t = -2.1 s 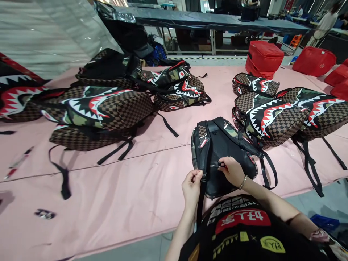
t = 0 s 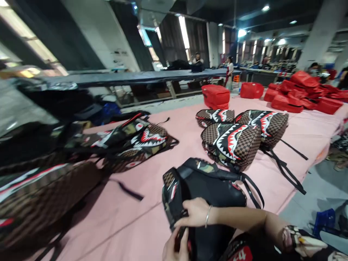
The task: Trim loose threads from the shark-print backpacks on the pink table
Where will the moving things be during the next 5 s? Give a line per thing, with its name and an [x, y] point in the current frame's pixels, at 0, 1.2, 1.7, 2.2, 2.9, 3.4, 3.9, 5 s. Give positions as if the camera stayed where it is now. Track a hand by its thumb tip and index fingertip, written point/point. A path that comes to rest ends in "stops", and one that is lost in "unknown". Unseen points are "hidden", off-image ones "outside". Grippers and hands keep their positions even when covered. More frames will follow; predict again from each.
shark-print backpack with black back panel: [204, 203] [203, 198] [204, 199] [203, 198] [203, 198] [204, 194] [205, 194] [207, 195]
red-handled thread snips: hidden [193, 222] [192, 217] [191, 236] [189, 230] [203, 226] hidden [208, 223]
left hand: [187, 229]/[182, 227] [180, 238]/[182, 229] [179, 239]/[181, 230] [175, 239]/[176, 237] [179, 235]/[174, 235] [188, 235]/[184, 231] [192, 236]/[189, 229] [193, 236]/[192, 227]
right hand: [177, 224]/[184, 212] [189, 225]/[185, 223] [189, 221]/[187, 218] [187, 235]/[181, 238] [187, 231]/[183, 232] [186, 223]/[190, 230] [188, 223]/[192, 227] [191, 222]/[197, 223]

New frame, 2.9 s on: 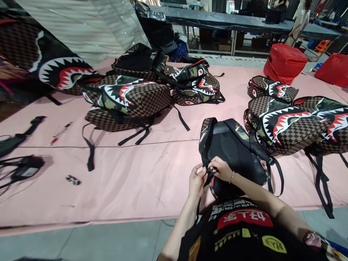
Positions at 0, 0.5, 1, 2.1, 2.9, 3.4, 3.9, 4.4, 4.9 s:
red-handled thread snips: [213, 170] [223, 175] hidden [228, 176] [224, 169] [225, 171] [224, 170] [227, 167] [219, 178]
left hand: [207, 169]/[203, 166] [213, 174]/[211, 169] [214, 176]/[214, 170] [215, 176]/[216, 170] [217, 174]/[216, 170] [216, 172]/[215, 170] [219, 172]/[218, 170] [214, 171]/[213, 170] [217, 170]/[215, 172]
right hand: [212, 170]/[209, 169] [212, 165]/[213, 171] [213, 165]/[215, 170] [217, 167]/[220, 170] [219, 169]/[220, 170] [226, 171]/[226, 168] [226, 171]/[225, 169] [223, 170]/[224, 167] [219, 177]/[215, 173]

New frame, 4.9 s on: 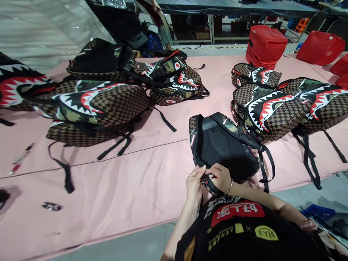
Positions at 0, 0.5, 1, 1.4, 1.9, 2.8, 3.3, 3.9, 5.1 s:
red-handled thread snips: [210, 175] [215, 167] [213, 168] [216, 165] [214, 158] [214, 161] [212, 153] stops
left hand: [205, 168]/[204, 170] [201, 171]/[201, 170] [203, 172]/[203, 170] [201, 171]/[201, 168] [210, 176]/[211, 176] [199, 161]/[199, 155] [202, 158]/[203, 155] [197, 155]/[197, 154] [191, 154]/[196, 154]
right hand: [209, 174]/[206, 171] [215, 171]/[214, 167] [212, 170]/[212, 168] [213, 167]/[212, 165] [207, 159]/[206, 156] [206, 162]/[212, 162] [214, 155]/[214, 154] [215, 151]/[215, 152] [212, 151]/[212, 151]

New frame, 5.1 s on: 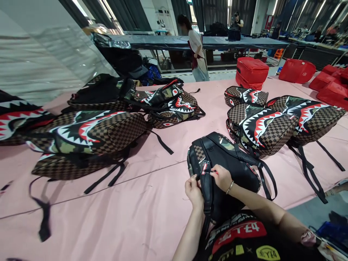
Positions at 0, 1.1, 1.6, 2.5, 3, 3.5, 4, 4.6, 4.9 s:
red-handled thread snips: [212, 173] [217, 169] [218, 170] [216, 167] [214, 162] [210, 157] [205, 154] [204, 154] [201, 156]
left hand: [192, 178]/[196, 177] [208, 175]/[205, 170] [209, 175]/[205, 171] [208, 176]/[205, 172] [206, 177]/[204, 172] [202, 180]/[200, 175] [201, 178]/[200, 173] stops
right hand: [212, 172]/[212, 172] [214, 170]/[217, 171] [214, 170]/[216, 171] [212, 168]/[214, 169] [208, 165]/[209, 164] [206, 164]/[208, 162] [204, 161]/[204, 159] [203, 161]/[203, 160] [201, 164]/[200, 163]

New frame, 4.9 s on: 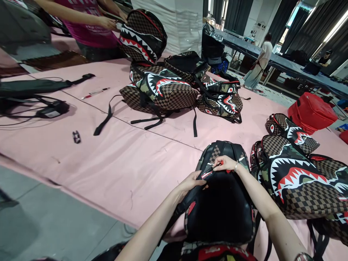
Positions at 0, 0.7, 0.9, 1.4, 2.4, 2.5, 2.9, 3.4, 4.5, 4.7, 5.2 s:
shark-print backpack with black back panel: [221, 192] [218, 192] [217, 191] [218, 189] [217, 191] [217, 191] [220, 193] [222, 194] [225, 202] [225, 208] [225, 210]
red-handled thread snips: [219, 164] [223, 161] [223, 163] [220, 162] [216, 165] [216, 165] [245, 172] [262, 206] [237, 229] [243, 212] [249, 208]
left hand: [207, 183]/[207, 178] [201, 172]/[205, 169] [202, 171]/[203, 170] [202, 170]/[204, 171] [205, 170]/[206, 171] [205, 170]/[207, 169] [186, 173]/[187, 171] unknown
right hand: [215, 171]/[214, 168] [219, 164]/[218, 160] [219, 166]/[218, 162] [215, 166]/[215, 163] [211, 169]/[210, 166] [211, 169]/[210, 166] [241, 171]/[240, 168] [257, 205]/[259, 203] [230, 227]/[228, 219] [238, 216]/[237, 205] [247, 207]/[244, 201]

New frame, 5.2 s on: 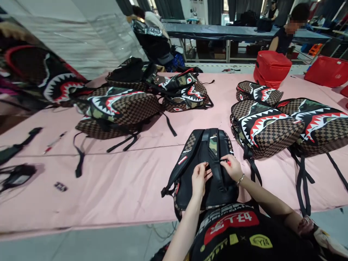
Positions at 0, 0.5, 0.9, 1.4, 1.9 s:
red-handled thread snips: [226, 162] [222, 171] [224, 164] stops
left hand: [205, 164]/[207, 163] [211, 168]/[212, 168] [209, 166]/[210, 168] [205, 164]/[209, 164] [211, 164]/[211, 164]
right hand: [222, 161]/[222, 159] [217, 168]/[219, 171] [222, 165]/[223, 163] [224, 163]/[225, 162] [221, 163]/[223, 161]

